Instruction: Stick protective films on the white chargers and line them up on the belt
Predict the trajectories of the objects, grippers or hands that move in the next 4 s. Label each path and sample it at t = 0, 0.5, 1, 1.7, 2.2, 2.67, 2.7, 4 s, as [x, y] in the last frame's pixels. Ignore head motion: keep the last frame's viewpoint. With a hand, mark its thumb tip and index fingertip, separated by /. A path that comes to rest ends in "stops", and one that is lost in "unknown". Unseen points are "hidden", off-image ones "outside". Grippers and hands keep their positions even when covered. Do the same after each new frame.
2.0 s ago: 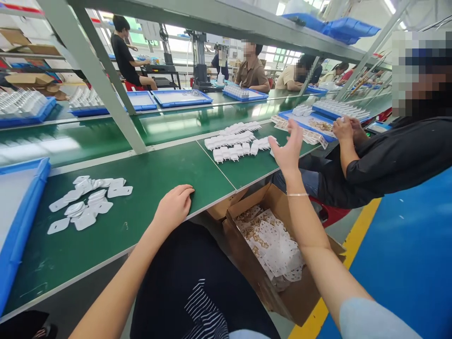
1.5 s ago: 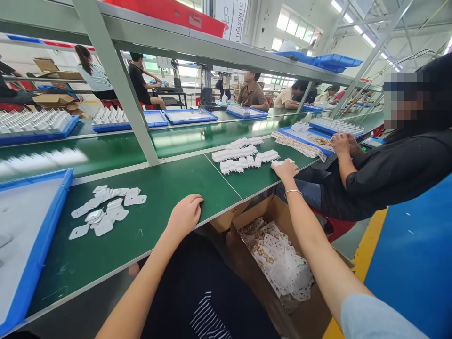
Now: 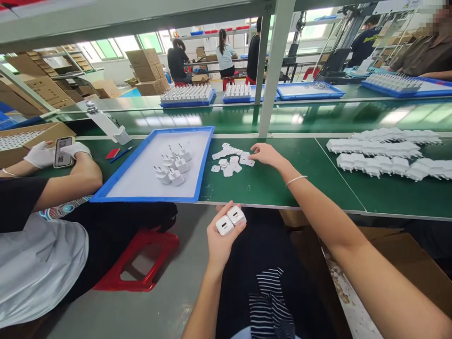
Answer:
pair of white chargers: [230, 220] [230, 222] [238, 203] [258, 217] [259, 222] [264, 226] [264, 226] [265, 235]
small stack of white films: [245, 155] [247, 153] [254, 177] [253, 200] [255, 204] [258, 207] [258, 207] [262, 215]
white printed film: hidden hidden hidden [282, 207] [292, 208] [273, 220] [273, 220] [274, 231]
left hand: [246, 222]/[232, 202] [244, 224]/[231, 206] [253, 214]/[250, 196] [274, 221]/[269, 202] [272, 222]/[269, 205] [272, 227]/[273, 208] [273, 226]/[274, 209] [280, 240]/[280, 222]
right hand: [249, 156]/[250, 152] [244, 148]/[247, 146] [252, 172]/[256, 170] [285, 205]/[286, 202] [294, 210]/[296, 212] [278, 221]/[276, 212] [278, 221]/[276, 212] [271, 218]/[274, 209]

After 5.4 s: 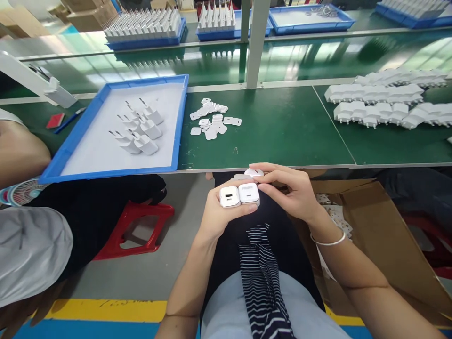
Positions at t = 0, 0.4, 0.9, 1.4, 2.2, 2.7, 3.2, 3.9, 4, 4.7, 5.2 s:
pair of white chargers: [239, 195] [247, 199] [242, 192] [244, 193] [247, 195] [247, 196] [247, 194] [247, 196] [245, 194] [147, 96] [162, 94]
white printed film: [249, 193] [256, 195] [246, 180] [249, 181] [252, 182] [254, 186] [255, 188] [255, 189] [252, 187] hidden hidden
white printed film: [254, 172] [257, 176] [255, 183] [245, 198] [247, 199] [246, 201] [241, 200] [242, 202] [242, 200] hidden hidden
left hand: [261, 210]/[254, 184] [262, 205]/[262, 186] [250, 189]/[249, 172] [254, 191]/[250, 174] [254, 192]/[255, 177] [256, 193]/[258, 178] [262, 194]/[261, 177] [254, 194]/[259, 180] [252, 195]/[257, 181] [194, 95]/[185, 93] [207, 124]/[221, 107]
right hand: [260, 184]/[253, 183] [268, 176]/[256, 180] [261, 186]/[263, 188] [249, 200]/[247, 190] [249, 200]/[250, 191] [246, 204]/[257, 190] [261, 193]/[259, 188] [240, 202]/[256, 162] [236, 205]/[256, 159] [265, 184]/[267, 168] [271, 150]/[262, 150]

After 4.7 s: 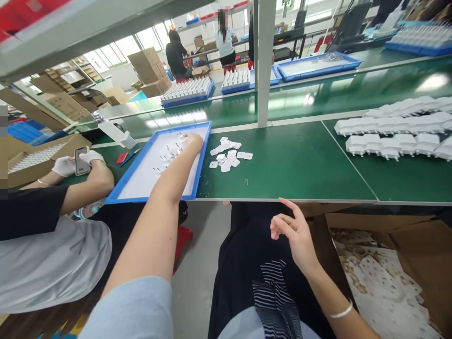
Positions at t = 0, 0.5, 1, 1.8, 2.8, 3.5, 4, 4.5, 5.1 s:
pair of white chargers: [184, 139] [193, 138] stops
pair of white chargers: hidden hidden hidden outside [376, 189] [279, 221] [277, 245] [274, 239] [270, 235]
small stack of white films: hidden hidden [257, 189] [264, 192] [291, 189] [271, 201] [281, 223] [278, 219] [268, 213]
white printed film: hidden hidden hidden hidden hidden hidden hidden [287, 216] [290, 229]
left hand: [216, 135]/[210, 134] [223, 161]/[235, 146] [247, 201]/[260, 189] [267, 211]/[271, 210] [328, 220]/[308, 193] [297, 232]/[291, 213] [294, 274]/[297, 244] [289, 263]/[290, 236] [281, 242]/[283, 221]
right hand: [275, 215]/[279, 198] [274, 185]/[268, 183] [251, 194]/[253, 188] [304, 171]/[297, 155] [352, 195]/[388, 176] [307, 222]/[302, 213] [284, 218]/[280, 227] [288, 217]/[276, 216] [293, 232]/[290, 216]

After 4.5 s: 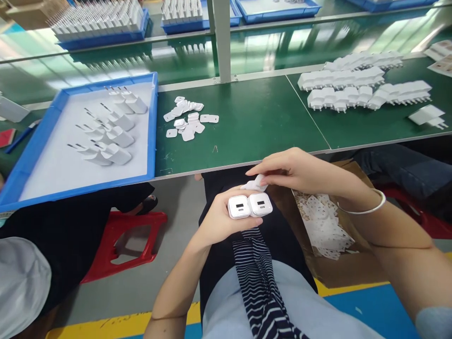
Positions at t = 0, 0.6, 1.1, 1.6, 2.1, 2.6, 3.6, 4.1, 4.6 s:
small stack of white films: [251, 186] [241, 181] [243, 184] [242, 186] [245, 187] [246, 184] [249, 192] [240, 184] [244, 185]
white printed film: [259, 180] [265, 192] [262, 200] [260, 200] [260, 202] [258, 199] [263, 213] [256, 196] [255, 192]
white printed film: hidden hidden hidden hidden hidden hidden hidden [268, 189] [249, 206]
left hand: [265, 224]/[264, 198] [255, 207]/[257, 186] [255, 210]/[259, 187] [256, 209]/[259, 187] [256, 209]/[261, 188] [265, 213]/[263, 190] [263, 225]/[267, 206] [256, 204]/[256, 188] [253, 204]/[257, 187]
right hand: [261, 181]/[249, 182] [268, 194]/[264, 179] [265, 203]/[262, 188] [262, 204]/[258, 189] [261, 206]/[260, 185] [263, 199]/[259, 183] [259, 191]/[255, 193] [270, 189]/[271, 187] [251, 209]/[249, 196]

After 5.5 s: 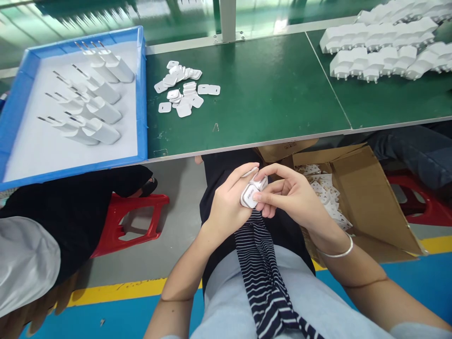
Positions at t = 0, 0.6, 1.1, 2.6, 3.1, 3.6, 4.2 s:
pair of white chargers: [254, 191] [254, 187] [255, 192] hidden [74, 64] stops
pair of white chargers: outside outside outside outside outside [406, 82] [315, 57]
left hand: [256, 190]/[264, 173] [266, 193]/[266, 174] [262, 192]/[265, 173] unknown
right hand: [251, 199]/[255, 183] [253, 198]/[254, 170] [248, 205]/[244, 174] [264, 149]/[257, 154] [444, 86]/outside [404, 81]/[416, 70] [312, 63]/[323, 49]

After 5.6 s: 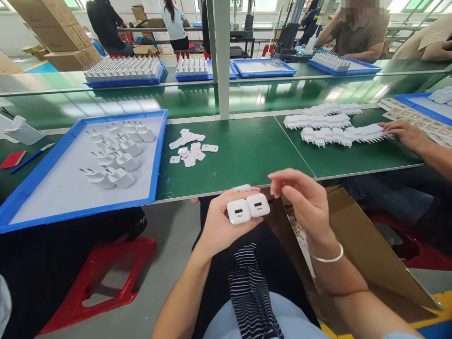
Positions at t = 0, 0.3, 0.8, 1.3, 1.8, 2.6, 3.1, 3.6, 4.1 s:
pair of white chargers: [248, 208] [251, 225] [241, 214] [239, 217] [240, 219] [240, 220] [240, 222] [233, 218] [230, 215]
small stack of white films: [242, 188] [247, 201] [240, 195] [236, 196] [236, 199] [240, 202] [241, 204] hidden hidden
white printed film: hidden hidden [266, 180] [253, 211] [251, 211] [252, 214] [253, 223] [245, 219] [242, 215]
white printed film: hidden hidden hidden hidden hidden hidden hidden [243, 197] [253, 190]
left hand: [264, 218]/[262, 197] [261, 235]/[268, 218] [254, 225]/[257, 205] [248, 219]/[252, 200] [245, 219]/[250, 201] [248, 221]/[254, 204] [255, 233]/[258, 214] [249, 230]/[249, 212] [247, 224]/[246, 207]
right hand: [272, 195]/[264, 186] [249, 194]/[249, 200] [265, 184]/[264, 186] [252, 211]/[250, 202] [249, 211]/[248, 200] [247, 215]/[247, 195] [243, 201]/[241, 195] [242, 192]/[248, 197] [257, 192]/[258, 193]

